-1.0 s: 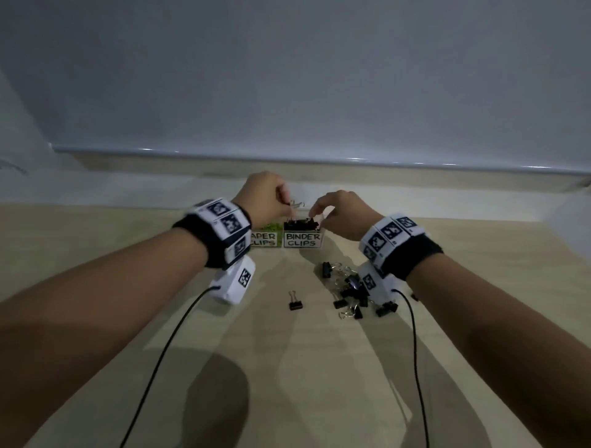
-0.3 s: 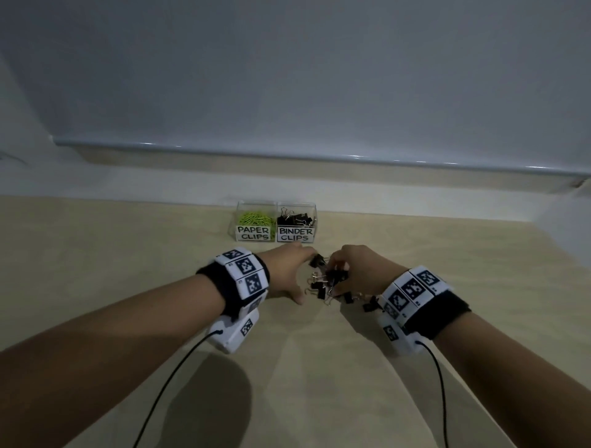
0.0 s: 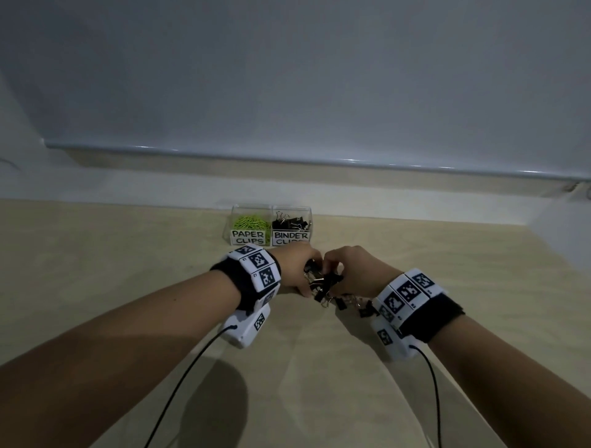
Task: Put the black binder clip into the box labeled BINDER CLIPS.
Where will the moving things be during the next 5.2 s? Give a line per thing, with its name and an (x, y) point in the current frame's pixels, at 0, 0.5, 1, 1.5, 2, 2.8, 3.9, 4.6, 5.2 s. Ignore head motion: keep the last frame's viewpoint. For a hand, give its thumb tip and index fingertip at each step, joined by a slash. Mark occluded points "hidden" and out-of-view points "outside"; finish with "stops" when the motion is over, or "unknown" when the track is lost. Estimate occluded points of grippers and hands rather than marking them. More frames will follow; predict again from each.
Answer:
black binder clip: (312, 269) (285, 264) (295, 205) hidden hidden hidden hidden hidden hidden
black binder clip: (333, 277) (339, 249) (310, 206) hidden hidden hidden hidden hidden hidden
black binder clip: hidden hidden hidden (315, 285) (307, 286) (294, 200) hidden hidden hidden
black binder clip: hidden hidden hidden (338, 286) (333, 286) (305, 208) hidden hidden hidden
black binder clip: hidden hidden hidden hidden hidden (283, 288) (316, 289) (290, 285) (277, 241)
black binder clip: hidden hidden hidden hidden hidden hidden (339, 289) (323, 287) (322, 231)
left hand: (310, 294)/(317, 270) (291, 269)/(294, 264) (292, 211)/(286, 206) (324, 309)/(321, 278) (311, 299)/(306, 284) (293, 204)/(291, 203) (324, 313)/(320, 281) (290, 291)/(287, 280) (290, 259)/(289, 250)
right hand: (333, 292)/(328, 275) (334, 259)/(335, 254) (308, 219)/(303, 203) (340, 311)/(325, 278) (332, 298)/(333, 285) (305, 202)/(307, 201) (333, 316)/(334, 285) (326, 294)/(329, 286) (319, 240)/(317, 233)

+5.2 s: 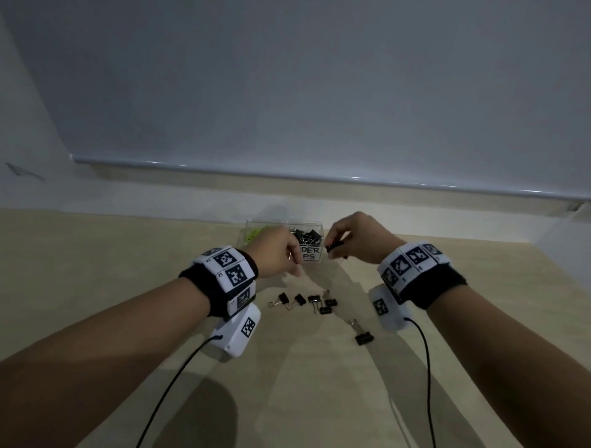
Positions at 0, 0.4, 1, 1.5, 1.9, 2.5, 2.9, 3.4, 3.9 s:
black binder clip: (334, 246) (306, 222) hidden hidden hidden hidden hidden hidden hidden
black binder clip: (282, 299) (282, 299) (284, 298) (296, 286) (301, 265) (307, 234) (306, 225) hidden hidden
black binder clip: (364, 337) (364, 337) (364, 336) (333, 291) (332, 276) (332, 253) (312, 216) hidden hidden
black binder clip: (314, 299) (314, 299) (314, 299) (314, 299) (314, 299) (314, 299) (314, 299) (309, 303) (284, 283)
left hand: (303, 272)/(302, 263) (297, 220)/(298, 222) (285, 310)/(284, 293) (300, 289)/(306, 285) (304, 299)/(300, 301) (300, 228)/(301, 228) (305, 227)/(305, 216) (305, 309)/(318, 298) (291, 287)/(291, 280)
right hand: (331, 255)/(329, 248) (302, 225)/(303, 220) (350, 330)/(357, 315) (332, 298)/(333, 288) (324, 298)/(332, 296) (335, 259)/(334, 258) (309, 219)/(311, 217) (324, 295)/(320, 290) (330, 285)/(326, 284)

